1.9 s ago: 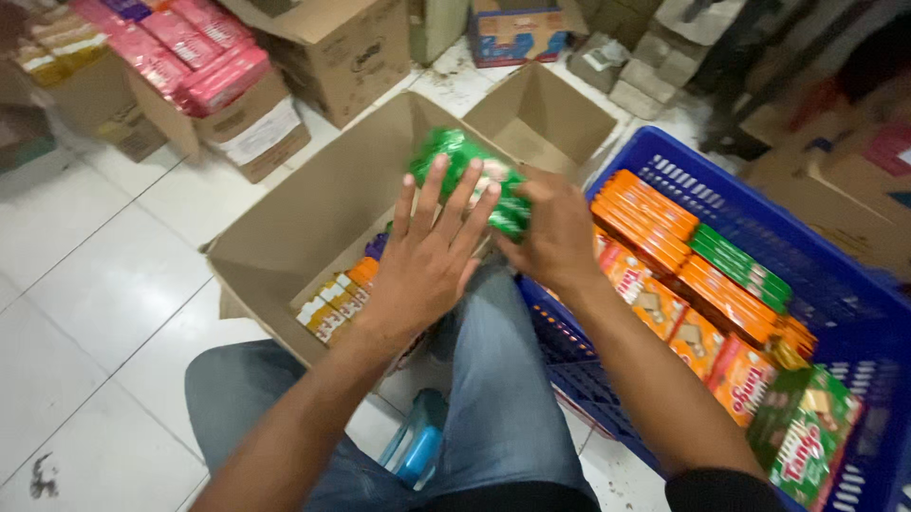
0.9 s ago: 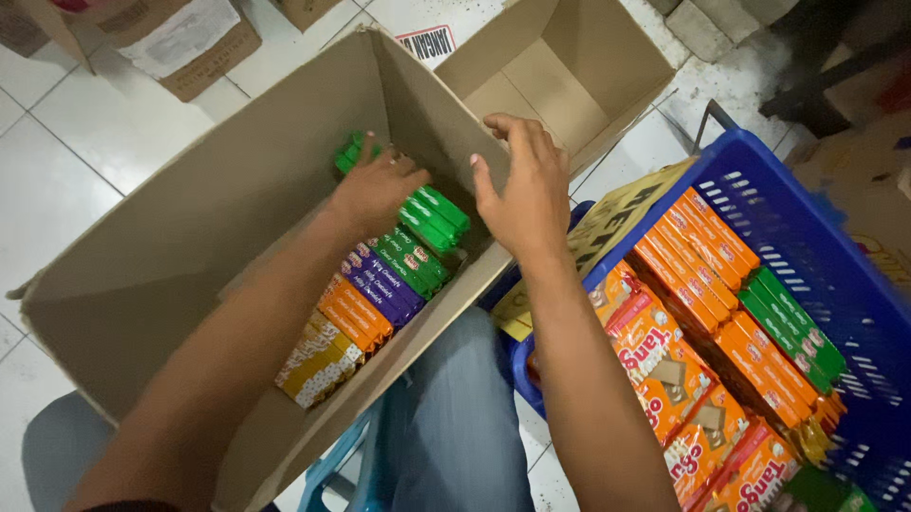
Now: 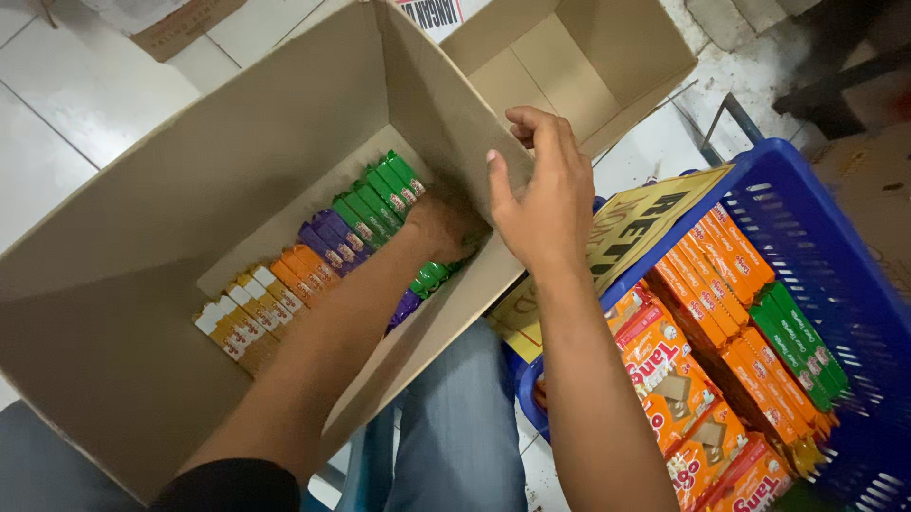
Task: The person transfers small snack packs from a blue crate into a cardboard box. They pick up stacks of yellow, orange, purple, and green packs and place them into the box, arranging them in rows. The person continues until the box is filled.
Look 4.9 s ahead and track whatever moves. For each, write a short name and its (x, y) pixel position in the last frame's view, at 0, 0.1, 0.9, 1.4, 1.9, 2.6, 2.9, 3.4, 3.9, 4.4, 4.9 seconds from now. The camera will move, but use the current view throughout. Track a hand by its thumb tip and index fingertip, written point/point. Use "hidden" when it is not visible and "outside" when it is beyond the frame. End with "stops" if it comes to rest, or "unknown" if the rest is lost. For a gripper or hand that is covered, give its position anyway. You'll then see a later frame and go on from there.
large open cardboard box: (270, 256) (270, 256) (275, 259) (264, 287) (198, 416) outside outside outside outside outside (306, 272)
stack of green wafer packs: (408, 192) (407, 191) (433, 220) (432, 217) (417, 204) stops
stack of green wafer packs: outside outside outside outside outside outside (751, 489) (747, 475) (775, 356) (371, 129) (436, 180)
left hand: (486, 245)/(470, 225) (475, 239)/(464, 227) (429, 196)/(424, 194) (425, 221)/(424, 206) (405, 301)/(428, 279) outside/(605, 495) outside/(604, 494) outside/(611, 506) outside (341, 188)/(378, 122) (409, 164)/(446, 141)
right hand: (492, 158)/(510, 116) (495, 156)/(512, 115) (497, 153)/(512, 112) (500, 155)/(516, 114) (538, 170)/(543, 143) outside outside outside outside (389, 260)/(419, 114) (526, 169)/(555, 120)

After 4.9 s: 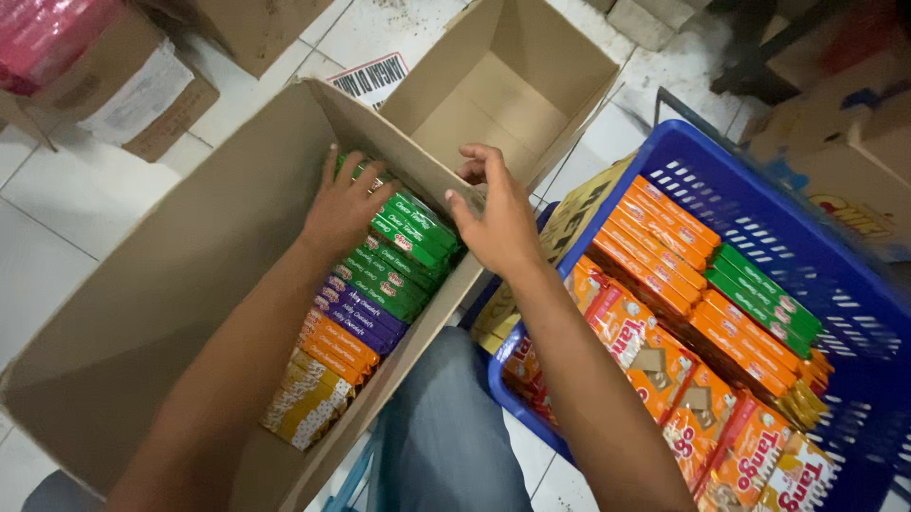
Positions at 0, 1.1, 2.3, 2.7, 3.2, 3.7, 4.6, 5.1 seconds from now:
large open cardboard box: (263, 313) (248, 314) (244, 351) (251, 340) (240, 340) (59, 442) (44, 397) (141, 362)
stack of green wafer packs: (401, 220) (418, 219) (216, 288) (220, 307) (230, 305) (217, 317) stops
left hand: (367, 211)/(393, 185) (388, 235)/(407, 191) (240, 316)/(188, 298) (238, 334)/(181, 300) (260, 306)/(246, 311) outside outside (23, 344)/(9, 314)
right hand: (452, 196)/(466, 152) (450, 193)/(453, 165) (454, 194)/(455, 175) (455, 198)/(457, 179) (447, 194)/(449, 175) (221, 356)/(201, 339) (229, 380)/(179, 359) (411, 258)/(397, 223)

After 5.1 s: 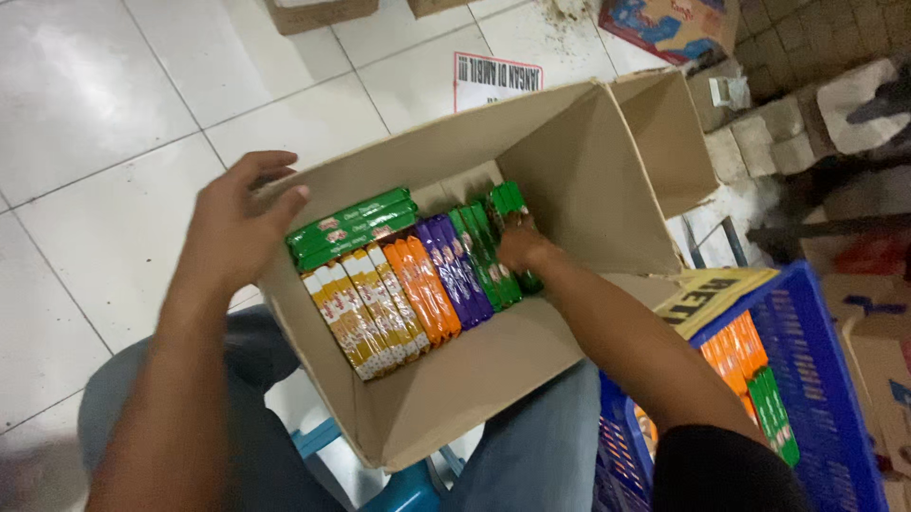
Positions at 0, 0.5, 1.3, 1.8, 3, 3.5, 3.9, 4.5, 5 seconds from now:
stack of green wafer packs: (484, 256) (484, 256) (484, 256) (486, 260) (488, 254) (500, 248) stops
right hand: (513, 258)/(512, 222) (524, 224)/(532, 225) (501, 225)/(504, 193) (465, 254)/(467, 208) (477, 262)/(488, 201) (497, 252)/(498, 222) (485, 258)/(499, 225) (500, 244)/(499, 228) (489, 271)/(493, 201)

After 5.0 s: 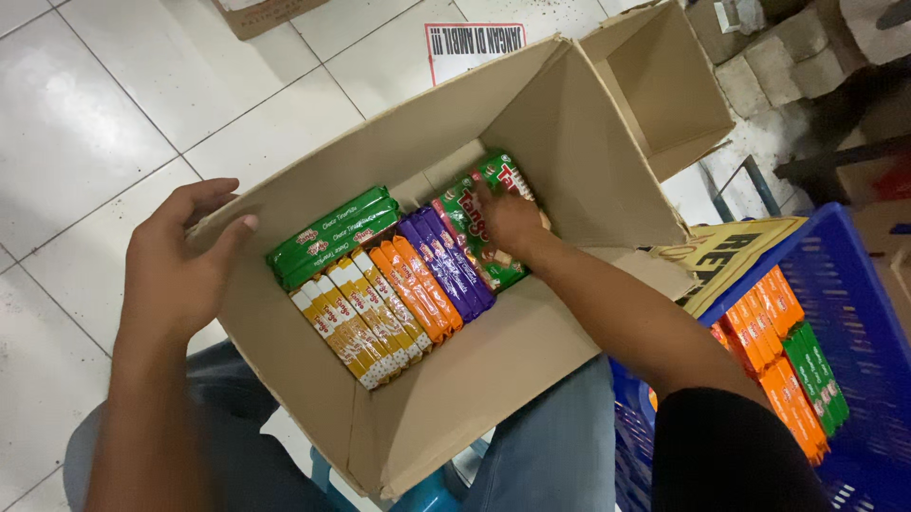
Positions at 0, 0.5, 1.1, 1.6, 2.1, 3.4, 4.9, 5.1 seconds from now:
large open cardboard box: (444, 267) (440, 266) (429, 264) (419, 269) (427, 264) stops
stack of green wafer packs: (481, 235) (483, 238) (483, 208) stops
right hand: (484, 256)/(479, 182) (472, 222)/(450, 197) (404, 259)/(414, 211) (442, 240)/(460, 195) (433, 240)/(433, 227) (480, 258)/(447, 217) (446, 252)/(459, 225) (455, 237)/(464, 217)

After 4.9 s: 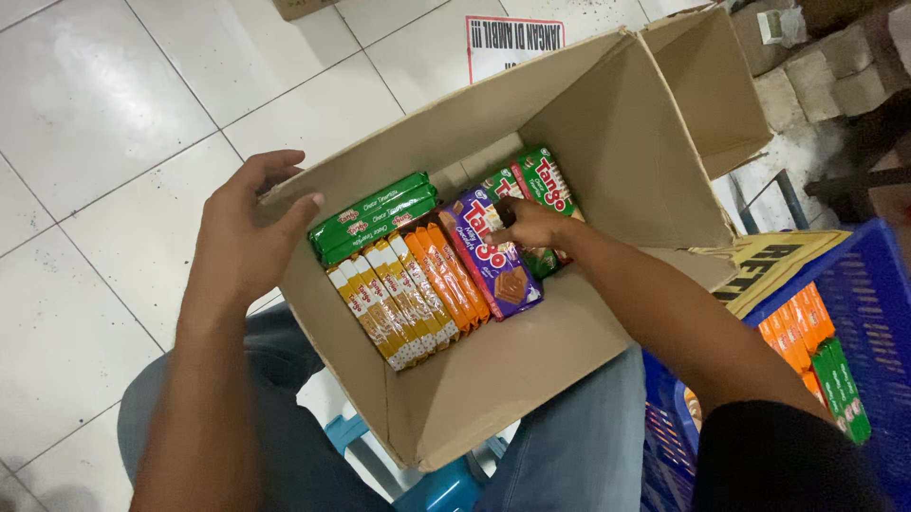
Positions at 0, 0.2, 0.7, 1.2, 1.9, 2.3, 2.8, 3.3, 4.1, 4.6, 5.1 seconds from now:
stack of purple wafer packs: (491, 253) (500, 252) (495, 244) (517, 241) (497, 250) (502, 243) (493, 241) (500, 262) (499, 254) (486, 248) (481, 250)
left hand: (314, 198)/(299, 155) (317, 199)/(302, 156) (307, 191)/(296, 134) (465, 315)/(480, 282) (451, 301)/(468, 290) (463, 287)/(472, 286) (451, 285)/(447, 296) (467, 246)/(515, 209) (498, 259)/(523, 243) (508, 258)/(506, 243) (501, 279)/(500, 251)
right hand: (485, 240)/(496, 216) (495, 226)/(502, 208) (496, 213)/(485, 219) (510, 217)/(506, 222) (476, 261)/(493, 207) (479, 253)/(509, 204) (480, 260)/(507, 205) (505, 245)/(506, 236) (517, 241)/(497, 204) (518, 235)/(495, 207) (524, 240)/(495, 202)

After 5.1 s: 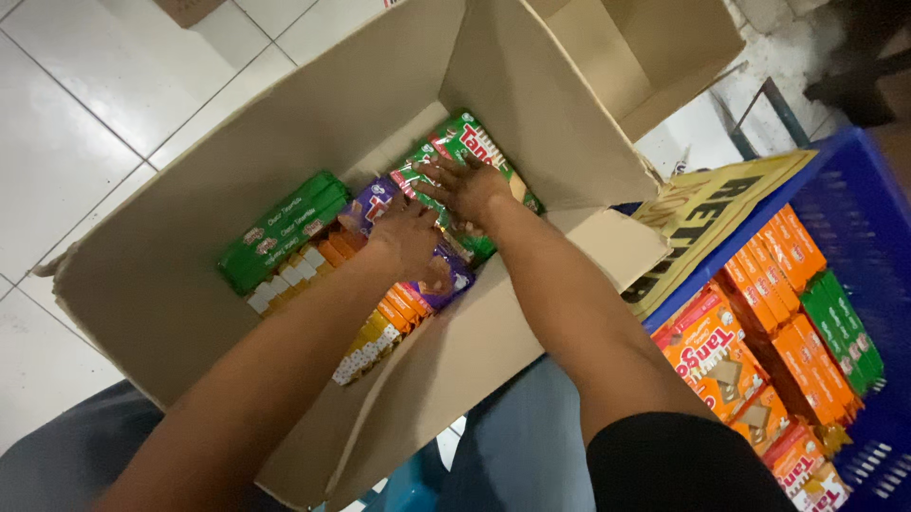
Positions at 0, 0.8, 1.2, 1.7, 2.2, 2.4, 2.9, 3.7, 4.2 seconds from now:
stack of green wafer packs: (488, 161) (488, 161) (488, 161) (488, 161) (473, 143) stops
left hand: (431, 270)/(428, 239) (423, 293)/(441, 239) (428, 254)/(452, 245) (428, 254)/(454, 250) (409, 277)/(446, 254) (413, 282)/(441, 251) (445, 217)/(418, 164) (412, 211)/(416, 157) (421, 210)/(418, 151)
right hand: (459, 220)/(417, 185) (448, 209)/(411, 187) (445, 190)/(436, 175) (440, 189)/(435, 168) (443, 189)/(435, 166) (445, 191)/(433, 167) (465, 185)/(459, 140) (496, 148)/(495, 161) (493, 163)/(494, 176)

